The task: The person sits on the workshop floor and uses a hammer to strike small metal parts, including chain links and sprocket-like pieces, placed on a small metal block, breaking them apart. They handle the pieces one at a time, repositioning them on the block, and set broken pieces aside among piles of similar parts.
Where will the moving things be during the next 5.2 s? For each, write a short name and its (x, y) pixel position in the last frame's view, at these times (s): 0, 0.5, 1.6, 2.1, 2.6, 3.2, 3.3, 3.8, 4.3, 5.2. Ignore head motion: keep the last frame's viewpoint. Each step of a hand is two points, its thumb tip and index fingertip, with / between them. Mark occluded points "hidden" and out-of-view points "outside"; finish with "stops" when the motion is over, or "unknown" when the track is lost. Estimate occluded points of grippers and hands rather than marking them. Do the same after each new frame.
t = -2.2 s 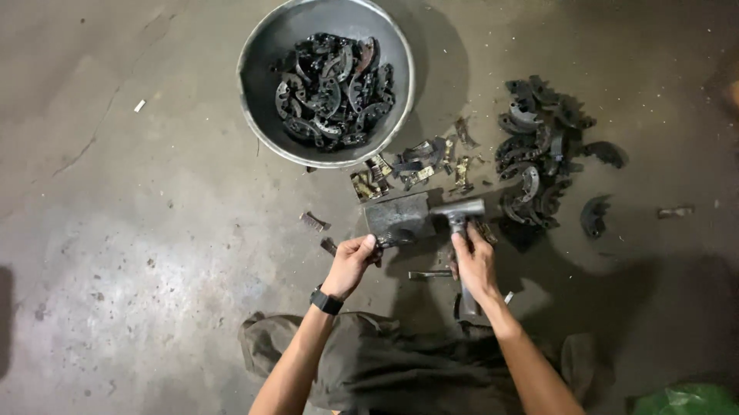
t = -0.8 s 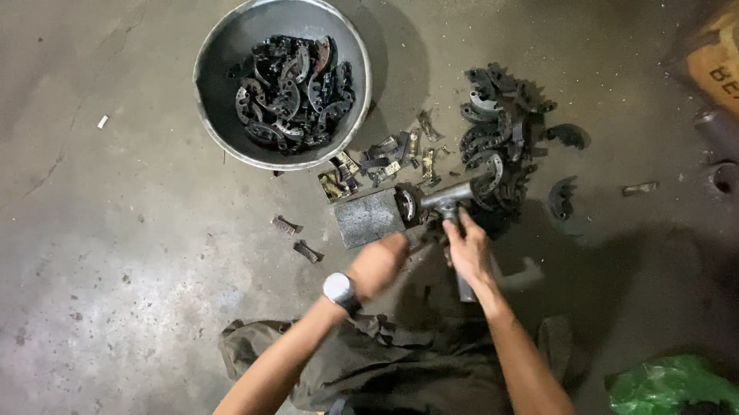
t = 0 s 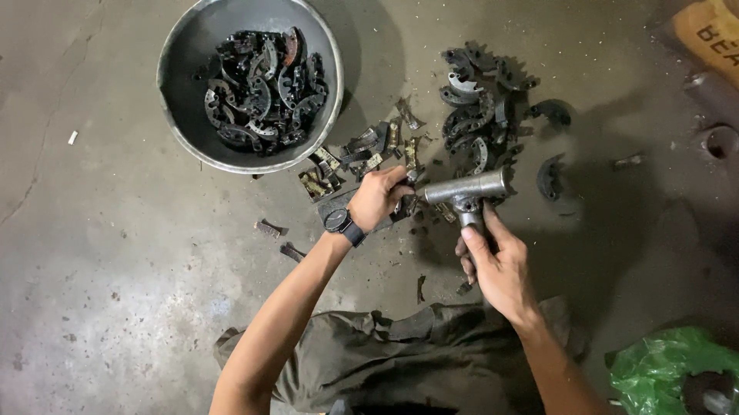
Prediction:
steel hammer: (470, 214) (465, 215) (500, 187) (468, 229) (464, 244) (459, 251) (455, 253) (454, 248) (468, 247) (466, 250)
thin steel chisel: (410, 182) (411, 183) (389, 164) (411, 257) stops
curved dark brake shoe: (401, 209) (401, 209) (401, 209) (391, 189) (388, 200) (359, 200) (349, 196) hidden hidden hidden
rectangular metal block: (356, 213) (356, 213) (356, 213) (356, 213) (356, 213) (356, 213) (356, 213) (356, 213) (352, 220) (375, 201)
left hand: (410, 190)/(396, 183) (412, 190)/(400, 184) (403, 179)/(403, 161) (388, 210)/(398, 195) (377, 195)/(391, 184) (360, 211)/(355, 190) (348, 207)/(341, 185) (312, 195)/(317, 165) (345, 238)/(336, 199) (400, 212)/(403, 168)
right hand: (466, 233)/(475, 200) (461, 235)/(468, 201) (491, 210)/(502, 174) (463, 248)/(471, 222) (460, 259)/(474, 238) (457, 269)/(462, 247) (456, 271)/(462, 249) (457, 266)/(464, 244) (470, 263)/(475, 240) (459, 268)/(460, 257)

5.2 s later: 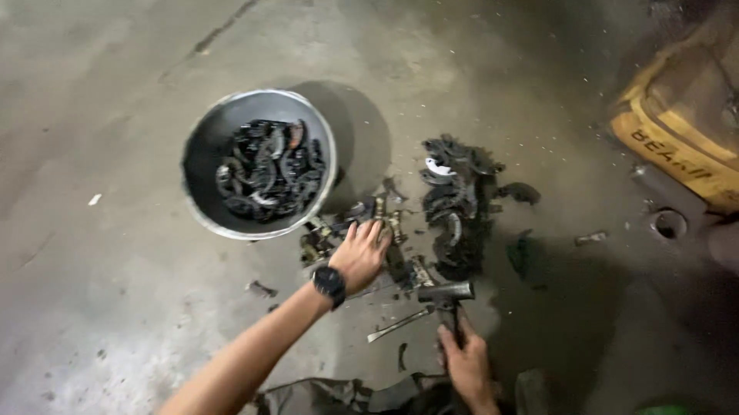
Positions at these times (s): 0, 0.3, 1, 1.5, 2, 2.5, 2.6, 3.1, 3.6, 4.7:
steel hammer: (448, 311) (440, 304) (447, 314) (399, 272) (383, 260) (387, 246) (385, 240) (388, 237) (407, 258) (400, 277)
curved dark brake shoe: hidden hidden (381, 234) (349, 253) (348, 258) (351, 258) (352, 254) (353, 257) (351, 259) (340, 262)
left hand: (384, 272)/(387, 232) (438, 201)/(433, 190) (369, 247)/(372, 258) (355, 278)/(345, 266) (361, 277)/(349, 274) (362, 277)/(350, 273) (361, 275)/(352, 270) (361, 277)/(350, 275) (359, 275)/(350, 271) (333, 281)/(340, 278)
right hand: (441, 329)/(443, 318) (432, 323)/(445, 302) (441, 331)/(455, 313) (398, 295)/(407, 270) (379, 278)/(385, 256) (385, 265)/(392, 238) (377, 253)/(387, 233) (376, 246)/(383, 237) (398, 264)/(404, 250) (395, 293)/(411, 270)

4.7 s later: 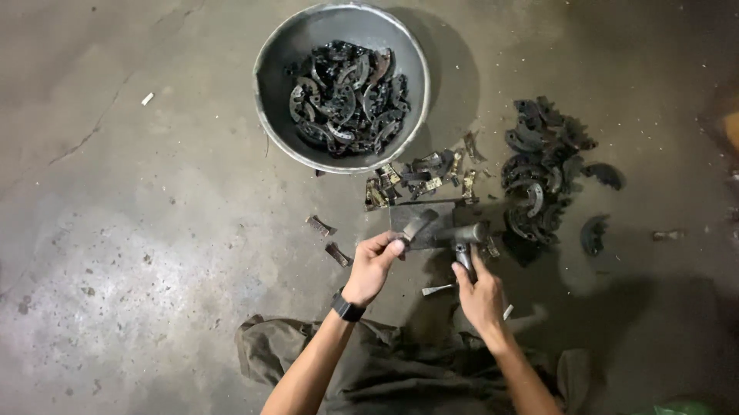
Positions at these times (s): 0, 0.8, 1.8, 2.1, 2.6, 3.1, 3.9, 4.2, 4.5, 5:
steel hammer: (462, 250) (488, 253) (489, 247) (470, 242) (493, 238) (548, 249) (541, 257) (540, 259) (513, 248) (563, 252)
thin steel chisel: (440, 288) (440, 288) (440, 288) (440, 288) (461, 279) (464, 218) (476, 221) (480, 224) (473, 225) (481, 224)
curved dark brake shoe: (416, 226) (406, 242) (450, 227) stops
left hand: (400, 244)/(406, 241) (378, 254)/(389, 266) (423, 233)/(431, 201) (404, 255)/(411, 201) (441, 301)/(453, 277) (455, 225)/(458, 214) (463, 227)/(466, 220) stops
right hand: (456, 265)/(473, 244) (475, 262)/(478, 256) (480, 260)/(493, 240) (460, 256)/(470, 236) (486, 248)/(491, 233) (536, 266)/(545, 239) (531, 277)/(546, 241) (529, 282)/(547, 247) (514, 275)/(526, 247) (552, 267)/(574, 241)

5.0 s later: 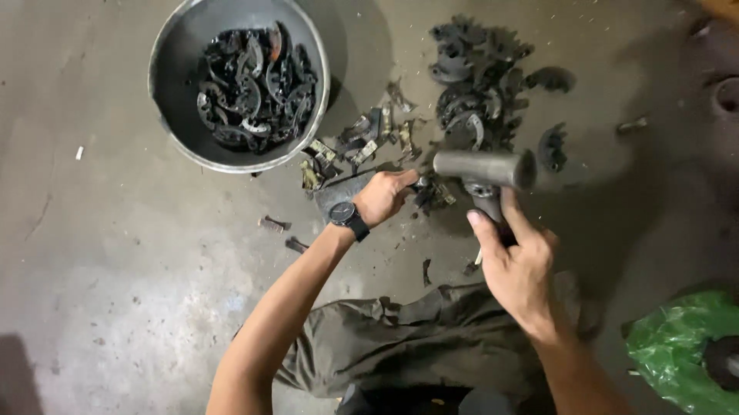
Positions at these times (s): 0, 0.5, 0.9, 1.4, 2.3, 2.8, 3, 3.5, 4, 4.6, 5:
steel hammer: (485, 196) (457, 206) (453, 218) (457, 220) (465, 215) (461, 216) (462, 215) (469, 192) (454, 194) (460, 199) (461, 204)
thin steel chisel: (420, 184) (376, 170) (379, 163) (363, 150) (404, 165) (405, 170) (406, 171) (416, 173) (402, 175) stops
left hand: (406, 192)/(414, 182) (378, 181)/(381, 171) (379, 177)/(376, 168) (370, 177)/(372, 171) (401, 175)/(402, 165) (405, 181)/(398, 173) (404, 181)/(396, 174) (399, 186)/(413, 164) (401, 186)/(391, 183) (404, 188)/(401, 180) (404, 189)/(400, 182)
right hand: (476, 215)/(495, 181) (455, 230)/(469, 190) (450, 242)/(462, 208) (452, 245)/(464, 210) (460, 242)/(473, 207) (456, 242)/(469, 206) (457, 243)/(471, 206) (464, 216)/(481, 179) (452, 213)/(468, 180) (455, 224)/(470, 186) (457, 228)/(473, 190)

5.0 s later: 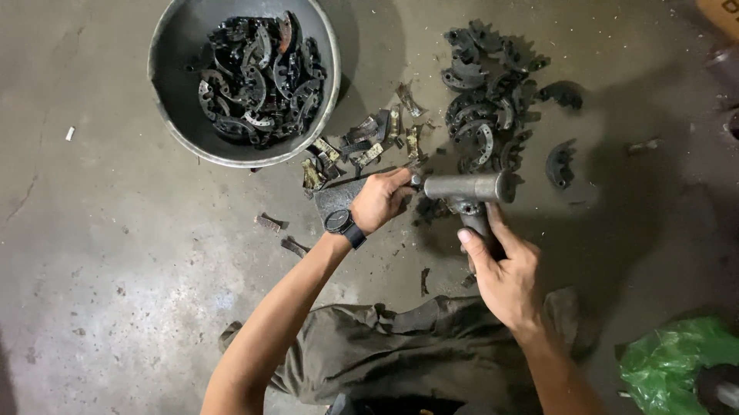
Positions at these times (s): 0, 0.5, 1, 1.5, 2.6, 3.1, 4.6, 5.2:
steel hammer: (471, 212) (467, 215) (464, 212) (463, 213) (459, 213) (456, 198) (473, 222) (490, 221)
left hand: (411, 191)/(407, 185) (408, 196)/(409, 188) (407, 197)/(420, 186) (410, 198)/(417, 188) (410, 198)/(426, 182) (408, 197)/(409, 189) (407, 198)/(408, 191) (405, 198)/(416, 192)
right hand: (465, 236)/(484, 198) (462, 238)/(481, 202) (459, 232)/(476, 198) (458, 232)/(474, 198) (453, 232)/(457, 213) (458, 219)/(464, 186) (468, 246)/(488, 208) (481, 246)/(500, 208)

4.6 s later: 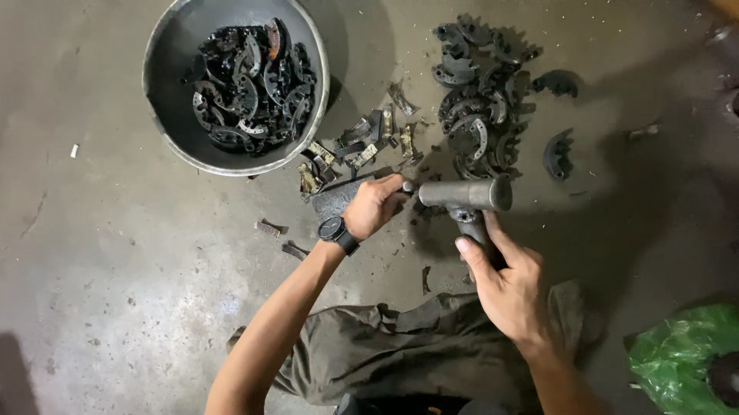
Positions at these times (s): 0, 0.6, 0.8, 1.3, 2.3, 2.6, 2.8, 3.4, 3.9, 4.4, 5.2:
steel hammer: (468, 220) (483, 219) (465, 209) (457, 203) (476, 227) (476, 217) (443, 215) (469, 230) (445, 216) (509, 232) (520, 264)
thin steel chisel: (408, 188) (422, 188) (420, 188) (415, 192) (413, 193) (417, 193) (409, 200) (415, 194) (410, 204) (408, 227) (428, 282)
curved dark brake shoe: hidden hidden hidden hidden hidden hidden hidden hidden (391, 178) (391, 178) (408, 222)
left hand: (403, 198)/(403, 190) (401, 197)/(412, 191) (402, 195)/(416, 189) (408, 198)/(419, 188) (400, 201)/(404, 195) (399, 201)/(411, 191) (399, 208)/(415, 191) (405, 204)/(405, 197) (405, 205)/(413, 200) (408, 231)/(403, 228) (394, 236)/(394, 218)
right hand: (463, 245)/(482, 205) (475, 245)/(494, 205) (462, 232)/(467, 207) (459, 223)/(469, 189) (468, 246)/(480, 216) (472, 238)/(485, 206) (444, 229)/(455, 202) (459, 244)/(470, 217) (453, 238)/(460, 209) (510, 252)/(534, 224) (452, 232)/(447, 205)

